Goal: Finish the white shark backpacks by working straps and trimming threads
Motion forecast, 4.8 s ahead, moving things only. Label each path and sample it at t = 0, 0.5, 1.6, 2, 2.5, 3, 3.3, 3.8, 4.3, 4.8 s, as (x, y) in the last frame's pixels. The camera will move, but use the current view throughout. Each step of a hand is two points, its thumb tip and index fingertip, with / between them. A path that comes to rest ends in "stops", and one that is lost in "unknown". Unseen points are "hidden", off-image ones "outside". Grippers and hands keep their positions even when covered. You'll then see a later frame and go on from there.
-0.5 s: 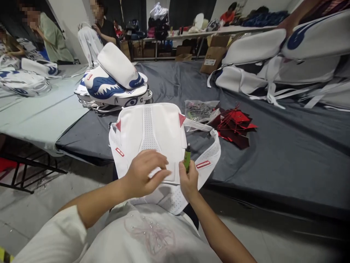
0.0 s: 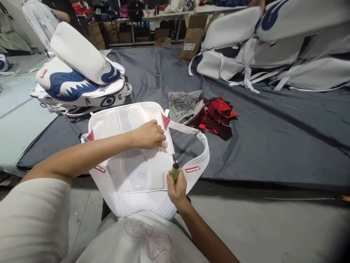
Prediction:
white shark backpack: (134, 159) (137, 152) (129, 146) (130, 147) (129, 147) (129, 146) (130, 147) (129, 146) (128, 142) (129, 147)
green pen-shaped thread trimming tool: (175, 172) (173, 162) (182, 146) (177, 142) (173, 141) (173, 139) (173, 139) (171, 137) (172, 141) (171, 184)
left hand: (166, 143)/(157, 141) (156, 138)/(150, 126) (159, 148)/(155, 141) (159, 149)/(154, 143) (157, 149)/(154, 143) stops
right hand: (169, 174)/(170, 165) (172, 168)/(175, 154) (171, 142)/(171, 141) (163, 137)/(166, 142) (161, 137)/(164, 142) (160, 136)/(163, 141) (160, 136)/(164, 140) (159, 135)/(163, 141) (160, 140)/(163, 143) (160, 176)/(158, 166)

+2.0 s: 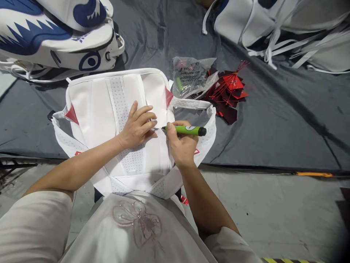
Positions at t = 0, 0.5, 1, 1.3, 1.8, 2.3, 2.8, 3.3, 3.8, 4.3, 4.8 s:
white shark backpack: (123, 133) (122, 132) (122, 131) (122, 132) (122, 131) (120, 126) (122, 132) (120, 146) (134, 178) (125, 176) (129, 165)
green pen-shaped thread trimming tool: (185, 130) (180, 128) (180, 125) (180, 126) (178, 123) (178, 127) (172, 178) (181, 217) (171, 189) (125, 171) (135, 117)
left hand: (159, 136)/(153, 128) (158, 136)/(153, 127) (157, 136)/(153, 127) (157, 136)/(152, 126) (157, 135)/(153, 126) (157, 136)/(153, 125) (156, 136)/(152, 124) (149, 139)/(134, 126) (110, 139)/(107, 137) (114, 126)/(120, 86) (115, 120)/(116, 88)
right hand: (168, 123)/(170, 128) (164, 122)/(167, 127) (164, 121)/(166, 127) (164, 120)/(167, 126) (163, 120)/(165, 126) (164, 126)/(165, 129) (160, 169)/(158, 158) (171, 195)/(166, 190) (162, 175)/(146, 171) (121, 159)/(104, 158) (129, 128)/(130, 105)

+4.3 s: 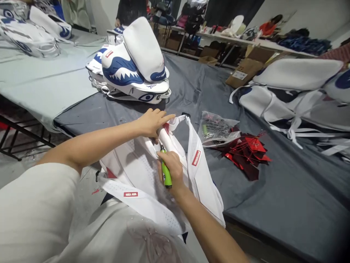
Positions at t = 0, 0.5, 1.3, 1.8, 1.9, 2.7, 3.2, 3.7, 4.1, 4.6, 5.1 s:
white shark backpack: (156, 175) (155, 172) (155, 168) (156, 167) (155, 167) (152, 156) (153, 163) (154, 170) (152, 169) (152, 167) (151, 165)
green pen-shaped thread trimming tool: (165, 168) (172, 138) (170, 137) (169, 143) (169, 144) hidden hidden hidden (167, 145) stops
left hand: (156, 138)/(173, 116) (157, 135)/(169, 116) (157, 137)/(164, 117) (157, 136)/(163, 116) (157, 136)/(162, 117) (158, 131)/(164, 122) unknown
right hand: (162, 160)/(157, 152) (164, 144)/(172, 129) (167, 140)/(171, 132) (165, 144)/(161, 141) (165, 144)/(160, 141) unknown

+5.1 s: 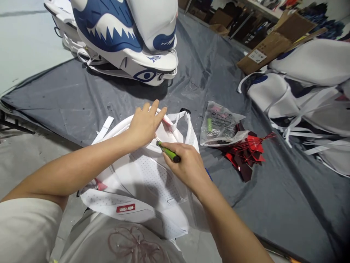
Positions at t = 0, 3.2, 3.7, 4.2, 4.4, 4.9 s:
green pen-shaped thread trimming tool: (168, 152) hidden hidden hidden (160, 150) (153, 146)

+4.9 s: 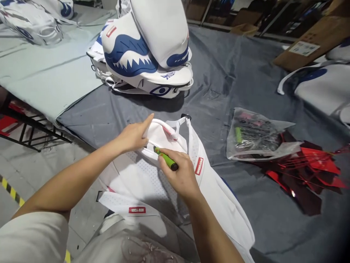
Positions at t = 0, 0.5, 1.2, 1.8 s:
green pen-shaped thread trimming tool: (166, 159) (161, 154) (154, 150) (158, 152)
right hand: (161, 157)/(157, 151) (154, 152)/(151, 145) (149, 150)/(144, 144) (153, 153)/(149, 146)

